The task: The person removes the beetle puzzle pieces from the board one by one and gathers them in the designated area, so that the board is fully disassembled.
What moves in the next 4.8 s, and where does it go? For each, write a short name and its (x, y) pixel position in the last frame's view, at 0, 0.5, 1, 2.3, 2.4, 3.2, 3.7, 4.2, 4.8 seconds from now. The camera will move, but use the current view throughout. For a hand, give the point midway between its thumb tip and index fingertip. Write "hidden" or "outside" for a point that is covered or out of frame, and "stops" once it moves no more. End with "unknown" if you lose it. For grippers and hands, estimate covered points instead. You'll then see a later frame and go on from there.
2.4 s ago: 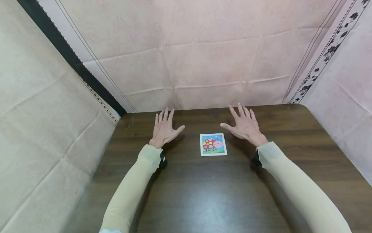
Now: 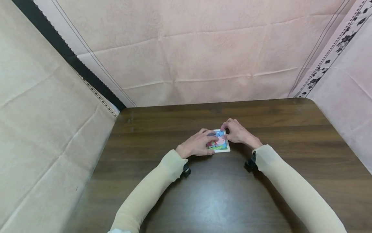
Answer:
blue sky corner puzzle piece: (221, 134) (221, 133) (221, 133) (241, 129) (244, 129) (258, 128) stops
right hand: (221, 134) (221, 133) (221, 133) (242, 129) (244, 128) (258, 128) (259, 129) (260, 130) (252, 128)

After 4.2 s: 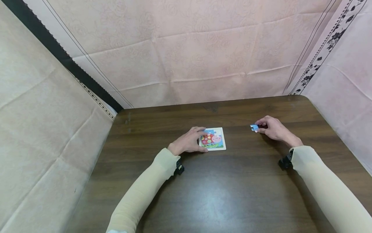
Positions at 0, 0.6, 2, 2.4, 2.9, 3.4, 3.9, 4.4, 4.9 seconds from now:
pink beetle face puzzle piece: (218, 139) (218, 139) (218, 139) (218, 138) (218, 138) (218, 137) (224, 136) (237, 136) (248, 136)
right hand: (255, 128) (247, 126) (218, 138) (219, 138) (219, 138) (218, 137) (225, 137) (239, 136) (250, 137)

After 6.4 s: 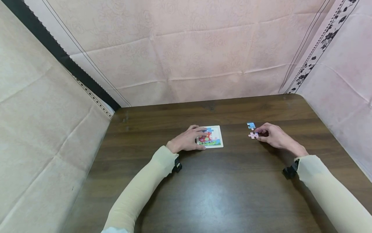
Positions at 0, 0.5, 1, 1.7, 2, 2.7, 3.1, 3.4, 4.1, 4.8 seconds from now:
right hand: (255, 135) (255, 135) (246, 132) (222, 140) (217, 142) stops

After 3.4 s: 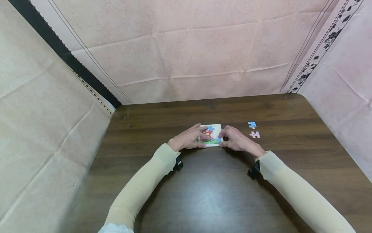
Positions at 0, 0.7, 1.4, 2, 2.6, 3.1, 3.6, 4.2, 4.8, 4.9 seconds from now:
blue and green corner puzzle piece: (218, 140) (219, 140) (219, 140) (231, 138) (247, 140) (257, 142) (260, 144) stops
right hand: (217, 142) (218, 141) (219, 141) (231, 140) (247, 141) (257, 144) (260, 145) (260, 145) (259, 144) (258, 143)

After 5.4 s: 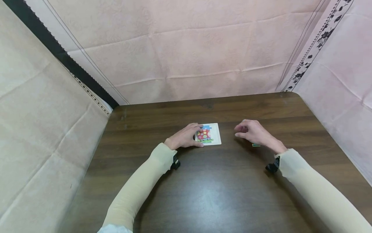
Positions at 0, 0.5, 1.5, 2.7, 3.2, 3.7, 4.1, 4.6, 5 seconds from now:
blue sky edge puzzle piece: (206, 127) (206, 127) hidden (210, 126) (218, 124) (228, 123) (233, 123) (237, 123) (237, 123)
right hand: (234, 133) (213, 129) (209, 127) (211, 127) (220, 125) (230, 124) (235, 124) (238, 124) (238, 124)

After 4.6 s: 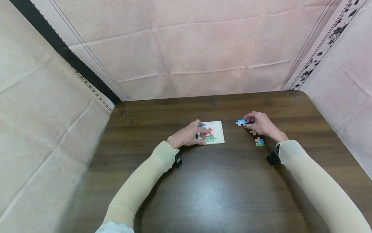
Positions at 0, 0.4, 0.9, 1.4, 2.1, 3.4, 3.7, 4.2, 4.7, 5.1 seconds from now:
right hand: (242, 123) (243, 123) (243, 123) (243, 123) (230, 123) (209, 132) stops

